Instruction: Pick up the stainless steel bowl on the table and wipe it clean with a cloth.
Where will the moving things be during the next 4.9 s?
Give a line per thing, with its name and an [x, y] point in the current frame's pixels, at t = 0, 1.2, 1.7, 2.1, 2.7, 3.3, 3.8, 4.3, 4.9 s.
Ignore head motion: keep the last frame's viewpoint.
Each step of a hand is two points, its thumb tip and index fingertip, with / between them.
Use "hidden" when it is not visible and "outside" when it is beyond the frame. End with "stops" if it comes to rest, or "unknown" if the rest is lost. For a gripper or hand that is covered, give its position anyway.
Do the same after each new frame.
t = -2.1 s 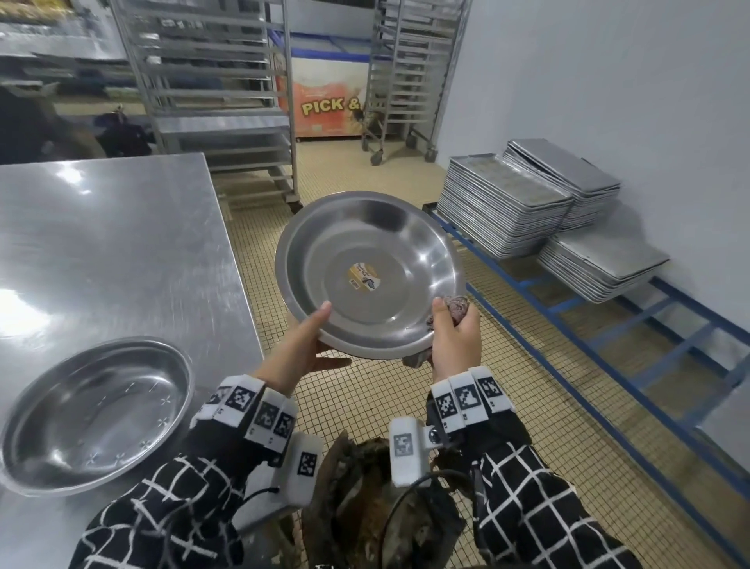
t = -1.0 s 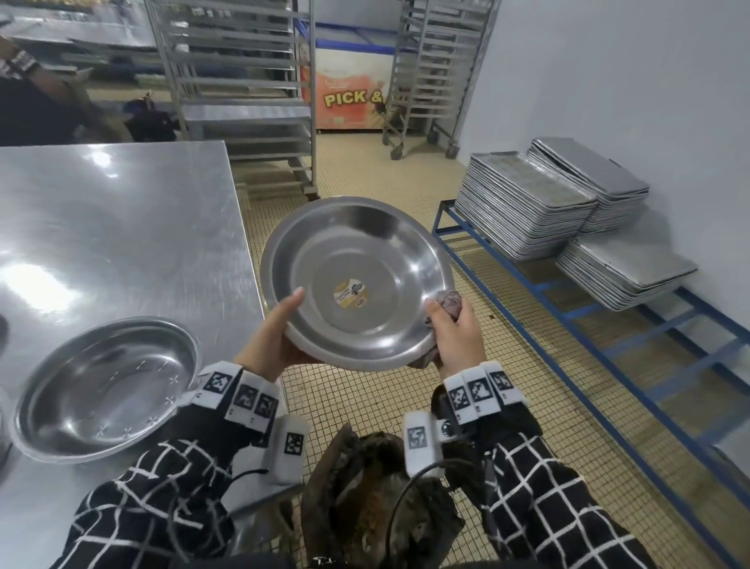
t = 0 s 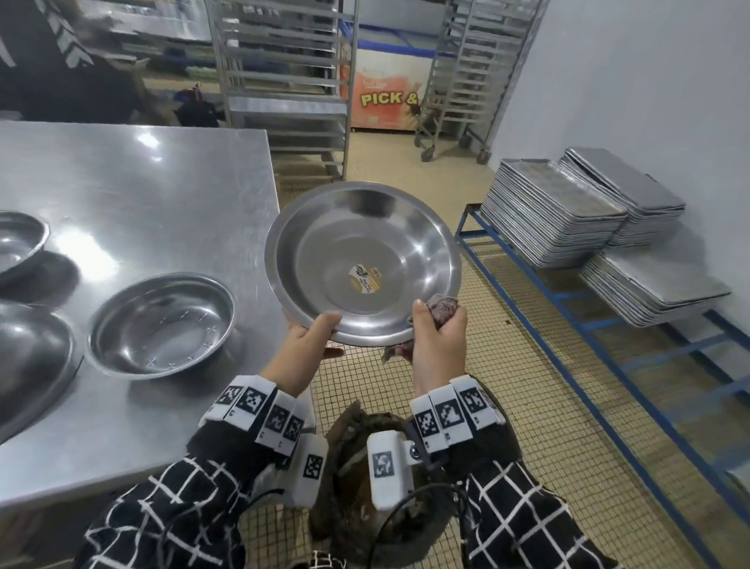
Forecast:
shallow steel bowl with sticker inside: [362, 264] [102, 226] [129, 229] [134, 240] stops
deep steel bowl with barcode underneath: [28, 366] [28, 366] [28, 366] [28, 366] [28, 366] outside outside outside [8, 374]
gray-brown cloth: [439, 311] [187, 208] [194, 204] [195, 214] [146, 192] outside outside outside [82, 323]
left hand: [336, 314]/[346, 322] outside/[1, 251] [67, 266]/[64, 269] [80, 278]/[74, 282] [14, 267]/outside outside outside outside outside
right hand: [420, 299]/[435, 297] [168, 212]/[188, 212] [184, 216]/[191, 218] [186, 226]/[189, 227] [128, 194]/[133, 189] outside outside outside [64, 324]/[98, 325]

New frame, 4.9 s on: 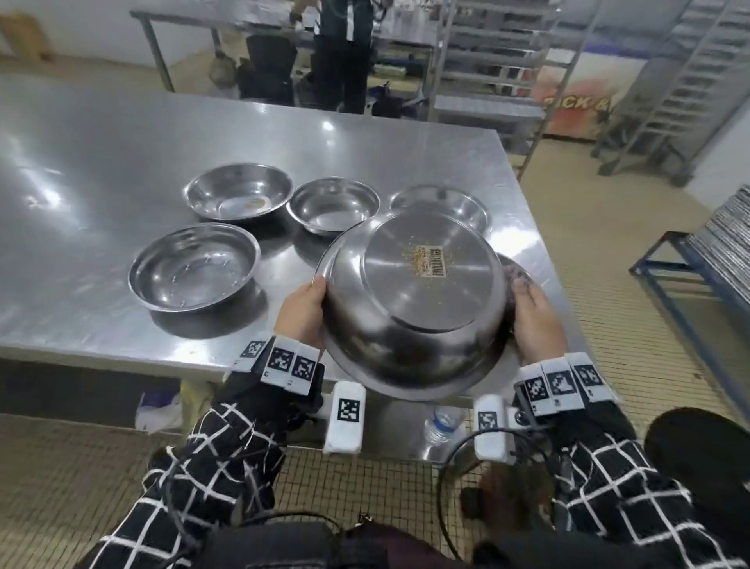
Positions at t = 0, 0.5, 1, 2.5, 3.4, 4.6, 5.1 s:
deep steel bowl with barcode underneath: [420, 299] [643, 337] outside [716, 299] outside outside outside
gray-brown cloth: [514, 277] outside outside outside outside outside outside
left hand: [334, 272]/[342, 284] [549, 278]/[547, 295] [666, 314]/[662, 336] [662, 263]/[656, 272] [727, 263]/[742, 277] [736, 270]/outside outside
right hand: [524, 275]/[507, 280] outside outside outside outside outside outside

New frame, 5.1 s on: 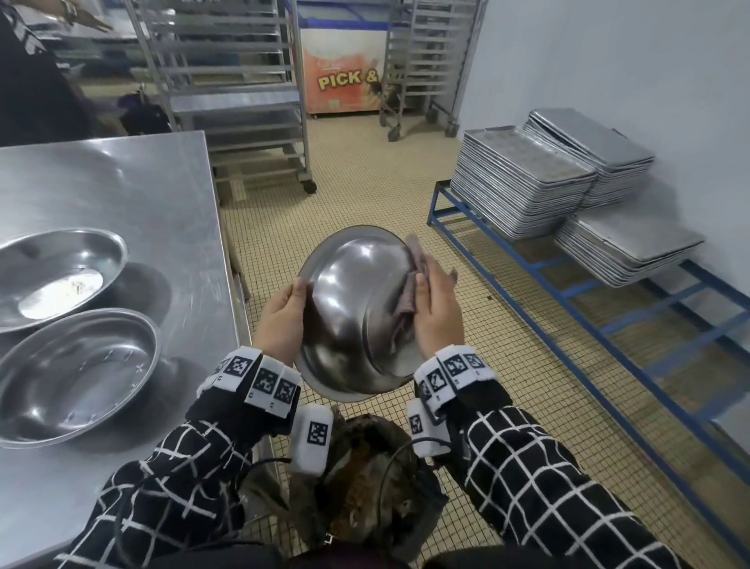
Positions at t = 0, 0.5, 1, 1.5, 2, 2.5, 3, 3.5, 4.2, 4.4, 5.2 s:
deep steel bowl with barcode underneath: [357, 312] [361, 351] [369, 349] [381, 349] [386, 361] [383, 370] [377, 349] [359, 349] [385, 358] [384, 362] [373, 352]
gray-brown cloth: [409, 287] [379, 291] [415, 285] [445, 307] [451, 316] [421, 286] [433, 305] [398, 297] [461, 332] [441, 310] [418, 292]
left hand: [305, 278]/[324, 288] [338, 283]/[352, 309] [339, 289]/[347, 315] [332, 285]/[333, 316] [335, 312]/[337, 308] [353, 314]/[350, 335] [341, 284]/[338, 314] [350, 285]/[347, 318] [329, 300]/[336, 316] [353, 307]/[355, 312] [345, 291]/[342, 309]
right hand: [417, 276]/[418, 255] [382, 311]/[382, 289] [420, 304]/[416, 288] [448, 319]/[441, 309] [450, 316]/[441, 321] [424, 300]/[423, 284] [433, 311]/[421, 313] [366, 325]/[369, 295] [463, 328]/[451, 334] [440, 309]/[434, 315] [412, 307]/[405, 293]

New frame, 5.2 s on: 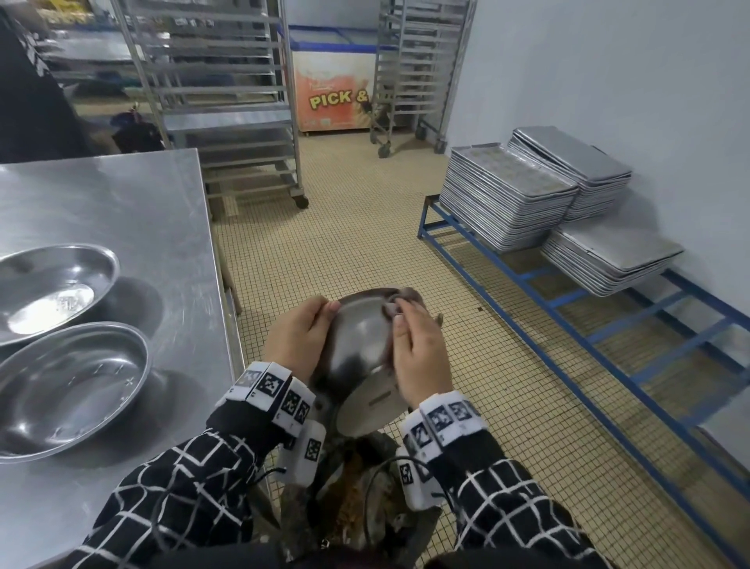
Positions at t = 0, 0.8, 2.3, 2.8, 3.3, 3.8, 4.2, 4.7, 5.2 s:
deep steel bowl with barcode underneath: [361, 360] [363, 350] [369, 348] [355, 342] [366, 360] [370, 381] [356, 364] [362, 354] [368, 351]
gray-brown cloth: [404, 302] [420, 296] [430, 307] [382, 300] [440, 339] [406, 328] [395, 311] [428, 308] [452, 327]
left hand: [333, 301]/[331, 319] [322, 289]/[326, 317] [330, 296]/[339, 312] [332, 291]/[344, 311] [309, 310]/[325, 319] [344, 345]/[346, 334] [335, 318]/[341, 335] [318, 311]/[330, 322] [310, 304]/[324, 313]
right hand: [398, 316]/[392, 302] [422, 302]/[418, 292] [436, 311]/[424, 316] [352, 329]/[357, 297] [444, 336]/[429, 347] [406, 326]/[404, 333] [363, 341]/[369, 317] [418, 320]/[411, 311] [454, 326]/[443, 331]

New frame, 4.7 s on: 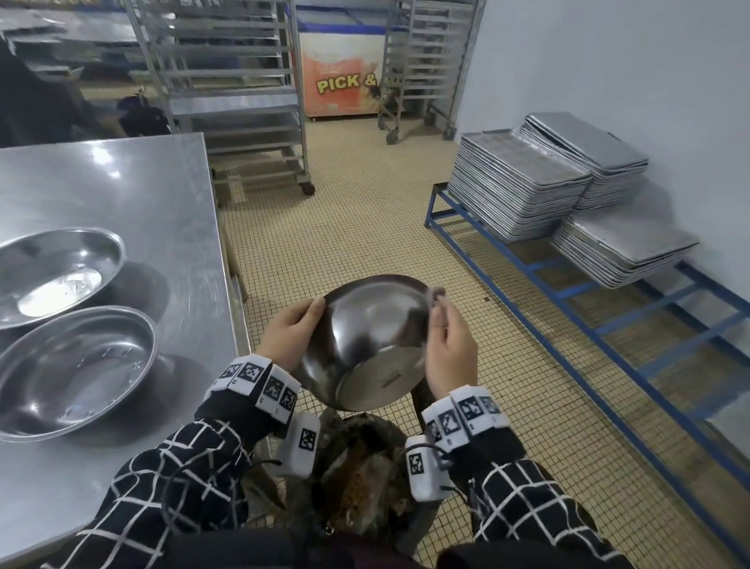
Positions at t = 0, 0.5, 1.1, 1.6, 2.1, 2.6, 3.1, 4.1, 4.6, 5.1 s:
deep steel bowl with barcode underneath: [368, 341] [374, 338] [387, 372] [389, 337] [385, 278] [375, 262] [404, 292] [419, 259] [391, 237] [403, 234]
gray-brown cloth: [436, 297] [459, 316] [434, 318] [444, 350] [425, 357] [428, 370] [436, 260] [431, 273] [388, 327] [361, 293]
left hand: [324, 298]/[336, 309] [316, 291]/[330, 300] [359, 327]/[364, 322] [360, 310]/[359, 331] [348, 304]/[330, 269] [323, 302]/[324, 301] [352, 286]/[358, 292] [360, 280]/[361, 279] [350, 274]/[329, 275] [343, 265]/[354, 277]
right hand: [426, 308]/[419, 299] [462, 316]/[450, 320] [431, 316]/[430, 327] [462, 302]/[443, 324] [431, 330]/[431, 322] [438, 305]/[431, 336] [439, 272]/[443, 241] [432, 283]/[431, 265] [398, 323]/[390, 312] [362, 305]/[355, 281]

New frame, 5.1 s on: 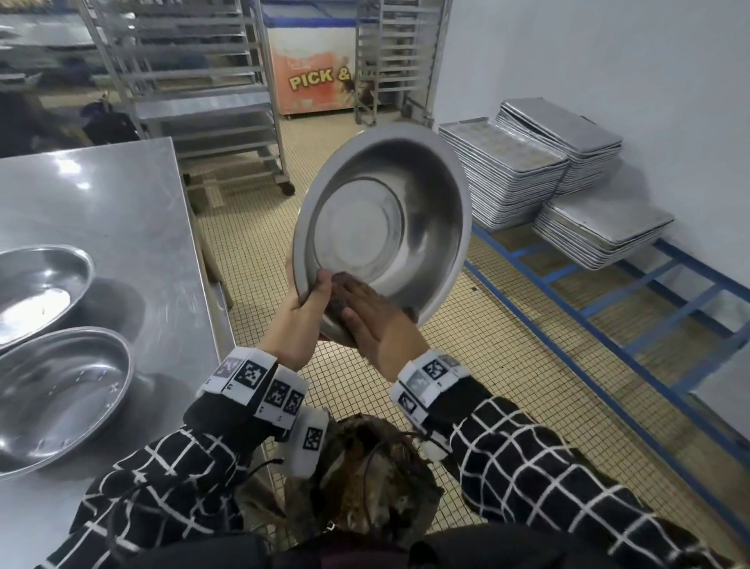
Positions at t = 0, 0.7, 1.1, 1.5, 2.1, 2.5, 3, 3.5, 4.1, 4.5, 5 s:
deep steel bowl with barcode underneath: [382, 232] [367, 216] [371, 266] [363, 263] [326, 233] [364, 242] [362, 225] [364, 242] [359, 235] [340, 189] [347, 229]
gray-brown cloth: [343, 296] [392, 292] [462, 259] [455, 284] [403, 326] [325, 298] [344, 295] [459, 257] [454, 270] [427, 281] [343, 273]
left hand: [322, 269]/[335, 280] [319, 266]/[331, 268] [312, 286]/[327, 304] [311, 296]/[297, 277] [294, 293]/[301, 300] [296, 276]/[315, 292] [301, 263]/[317, 265] [309, 276]/[324, 293] [325, 291]/[309, 272] [320, 290]/[319, 285] [287, 263]/[299, 274]
right hand: [344, 309]/[336, 283] [386, 305]/[383, 284] [445, 255]/[459, 253] [437, 280]/[441, 288] [403, 307]/[409, 308] [312, 327]/[307, 298] [330, 316]/[325, 301] [427, 269]/[457, 246] [435, 266]/[440, 271] [406, 265]/[415, 266] [321, 292]/[328, 270]

